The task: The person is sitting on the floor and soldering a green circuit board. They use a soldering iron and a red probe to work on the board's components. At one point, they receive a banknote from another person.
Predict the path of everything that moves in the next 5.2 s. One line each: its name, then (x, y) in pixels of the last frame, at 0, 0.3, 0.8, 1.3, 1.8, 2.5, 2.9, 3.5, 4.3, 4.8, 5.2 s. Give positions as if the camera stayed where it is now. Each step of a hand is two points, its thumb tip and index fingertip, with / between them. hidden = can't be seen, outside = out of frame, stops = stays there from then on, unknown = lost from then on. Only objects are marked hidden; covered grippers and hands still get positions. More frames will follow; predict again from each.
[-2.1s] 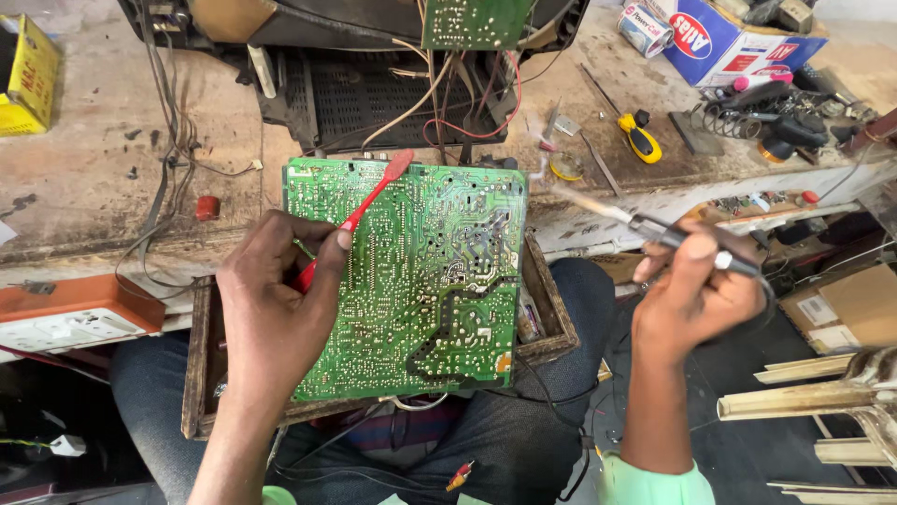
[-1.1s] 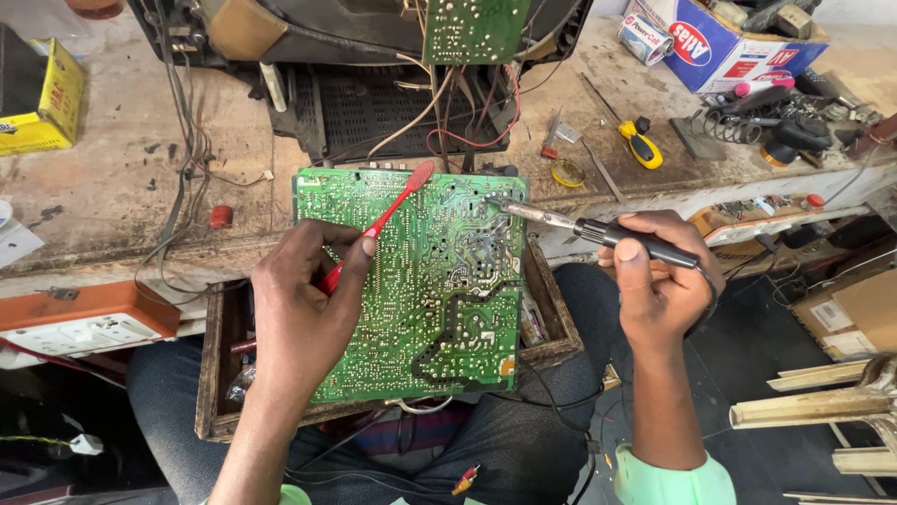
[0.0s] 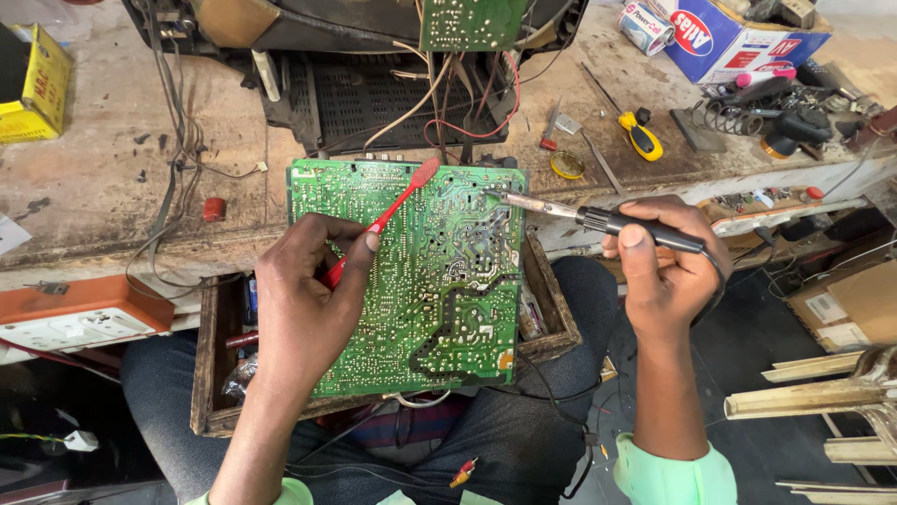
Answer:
soldering iron with black handle: (593, 217) (592, 228) (588, 248) (582, 259) (616, 257) (595, 241) (589, 238) stops
red toothbrush: (380, 224) (383, 223) (439, 217) (450, 208) (427, 223) (376, 218) (379, 216) (383, 218) (395, 216) (415, 215) (420, 212)
left hand: (369, 237)/(360, 236) (373, 237)/(363, 234) (428, 225)/(415, 220) (442, 220)/(427, 226) (406, 222)/(394, 236) (363, 232)/(353, 235) (368, 231)/(355, 236) (372, 228)/(360, 236) (386, 227)/(372, 233) (407, 228)/(393, 229) (411, 225)/(397, 226)
right hand: (632, 226)/(632, 217) (631, 240)/(635, 223) (621, 264)/(624, 250) (611, 287)/(621, 264) (669, 275)/(659, 264) (647, 239)/(624, 251) (641, 233)/(622, 250) (641, 236)/(623, 252) (645, 237)/(615, 254) stops

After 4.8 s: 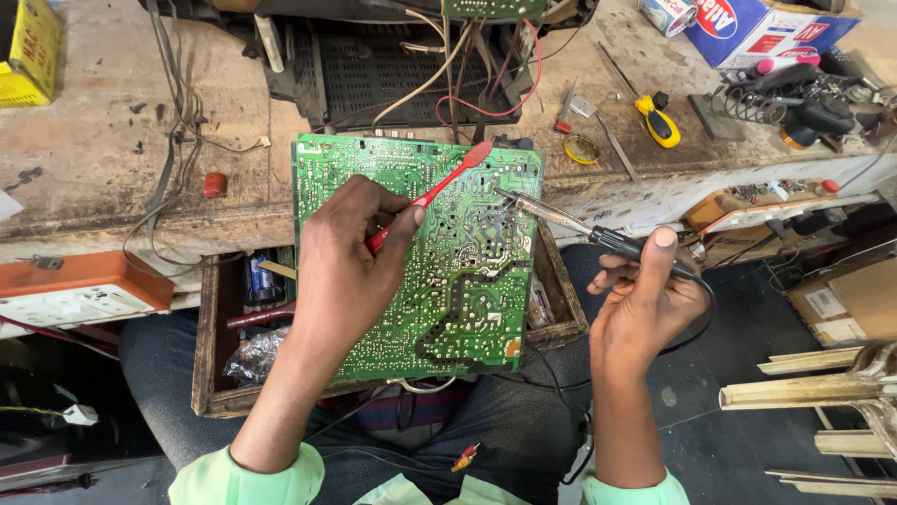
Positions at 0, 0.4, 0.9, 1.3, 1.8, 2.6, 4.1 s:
soldering iron with black handle: (603, 236) (602, 235) (601, 235) (656, 237) (653, 232) (651, 176) hidden
red toothbrush: (426, 199) (431, 197) (445, 195) (442, 234) (423, 202) (397, 201) (255, 307)
left hand: (416, 213)/(402, 213) (421, 210)/(406, 210) (432, 210)/(417, 210) (432, 226)/(419, 234) (409, 224)/(397, 227) (388, 211)/(374, 217) (251, 326)/(224, 350)
right hand: (667, 235)/(637, 250) (668, 235)/(636, 249) (667, 235)/(638, 249) (721, 241)/(678, 249) (706, 241)/(675, 247) (672, 174)/(669, 181) (857, 223)/(849, 219)

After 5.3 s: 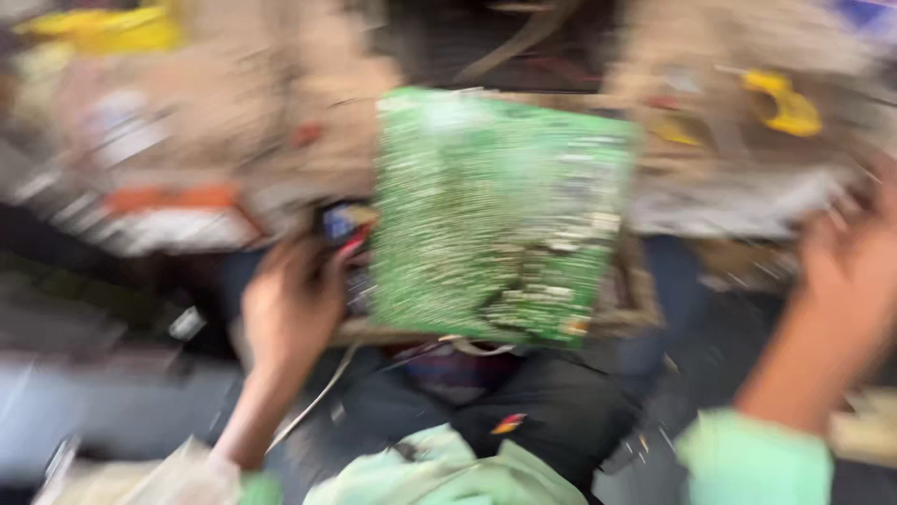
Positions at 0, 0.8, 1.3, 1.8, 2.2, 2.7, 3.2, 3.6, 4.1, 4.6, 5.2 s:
red toothbrush: (345, 250) (326, 243) stops
black smartphone: hidden hidden outside outside (332, 424) (357, 319) (356, 304) (353, 333) (351, 341) (347, 310) (321, 317)
pale grey banknote: hidden (324, 377) (340, 346) (358, 312) (302, 374) (317, 322) (319, 320) (315, 344) (311, 354) (304, 353) (295, 351)
folded bundle of banknotes: hidden hidden hidden hidden hidden hidden (374, 362) (395, 322) (374, 320) (366, 282) (351, 307)
orange banknote: hidden hidden hidden hidden hidden hidden (385, 375) (405, 332) (413, 307) (181, 420) hidden
left hand: (334, 259)/(323, 247) (313, 294)/(309, 287) unknown
right hand: (895, 160)/(849, 165) (363, 370)/(360, 367) outside outside outside outside (386, 381)/(373, 362) (409, 329)/(406, 333) (419, 309)/(421, 311) (202, 403)/(226, 408) (244, 432)/(251, 415)

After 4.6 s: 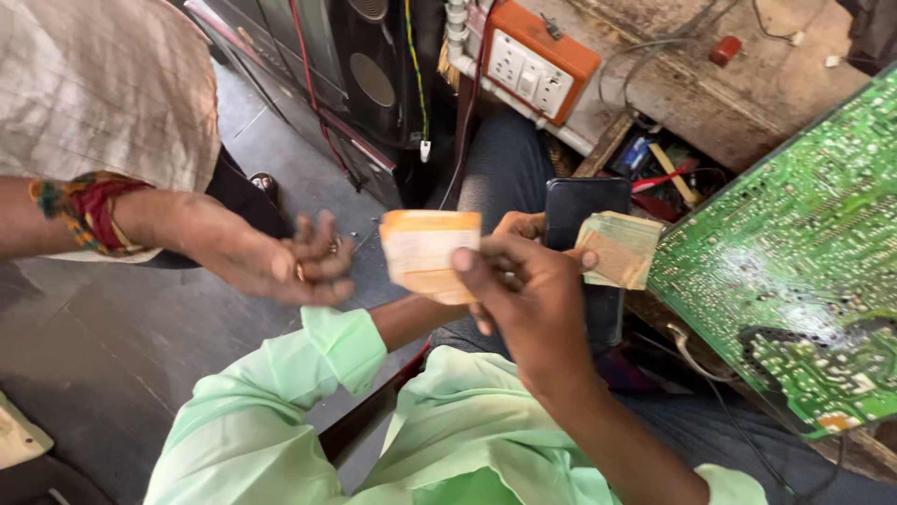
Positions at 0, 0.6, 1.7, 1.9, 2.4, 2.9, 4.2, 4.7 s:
red toothbrush: (650, 182) (650, 182) (650, 182) (650, 182) (650, 182) (650, 182) (650, 182) (609, 190)
black smartphone: (584, 261) (563, 251) (581, 309) (573, 327) (556, 265) (554, 241) hidden hidden
pale grey banknote: (521, 269) (518, 262) (638, 291) (623, 285) hidden hidden hidden hidden
folded bundle of banknotes: (619, 250) (592, 262) (646, 340) (628, 344) (651, 404) hidden hidden hidden
left hand: (544, 255)/(550, 235) (567, 272)/(574, 258) (559, 274)/(603, 289) (546, 284)/(588, 296) (540, 225)/(605, 253) (530, 198)/(592, 224) unknown
right hand: (461, 255)/(459, 270) (504, 310)/(496, 296) (657, 366)/(652, 351) (633, 357)/(628, 349) (695, 441)/(684, 411) (711, 481)/(701, 427) outside outside

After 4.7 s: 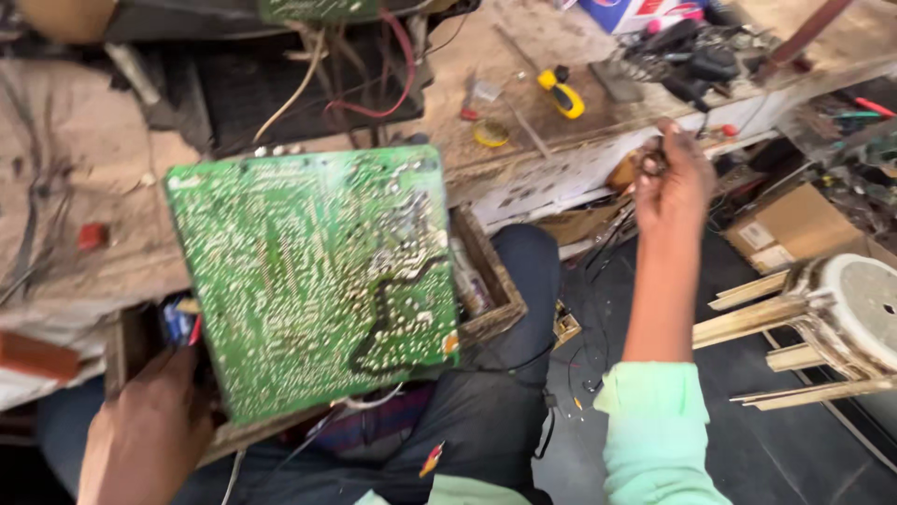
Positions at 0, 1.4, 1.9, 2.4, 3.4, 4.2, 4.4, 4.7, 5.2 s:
soldering iron with black handle: (656, 157) (660, 196) (639, 145) (551, 122) (507, 227) (502, 229) (498, 235) (496, 244) (498, 251)
red toothbrush: (195, 331) hidden (64, 326) (133, 348) (195, 340) (230, 300) (263, 274) (301, 233) (351, 206)
right hand: (677, 123)/(669, 122) (706, 166)/(678, 185) (682, 133)/(662, 149) (570, 109)/(570, 134) (554, 217)/(532, 226) (553, 226)/(526, 232) (551, 238)/(525, 234) (528, 261)/(521, 242) (531, 267)/(523, 249)

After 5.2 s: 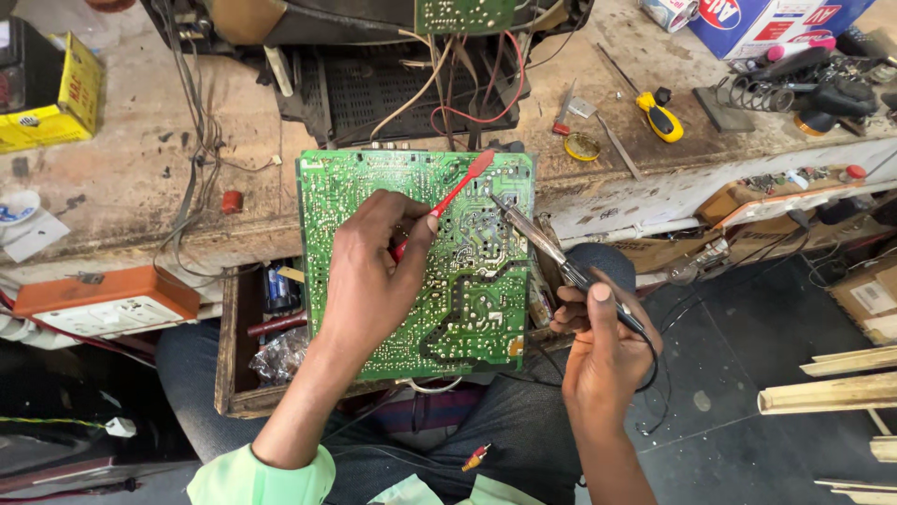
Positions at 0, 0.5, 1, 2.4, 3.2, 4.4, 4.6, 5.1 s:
soldering iron with black handle: (570, 271) (574, 271) (647, 273) (574, 280) (571, 272) (583, 259) (595, 256) (590, 255)
right hand: (602, 292)/(597, 273) (604, 292)/(597, 274) (672, 300)/(660, 276) (580, 305)/(598, 279) (583, 297)/(603, 269) (605, 282)/(619, 257) (622, 274)/(628, 260) (628, 267)/(621, 260)

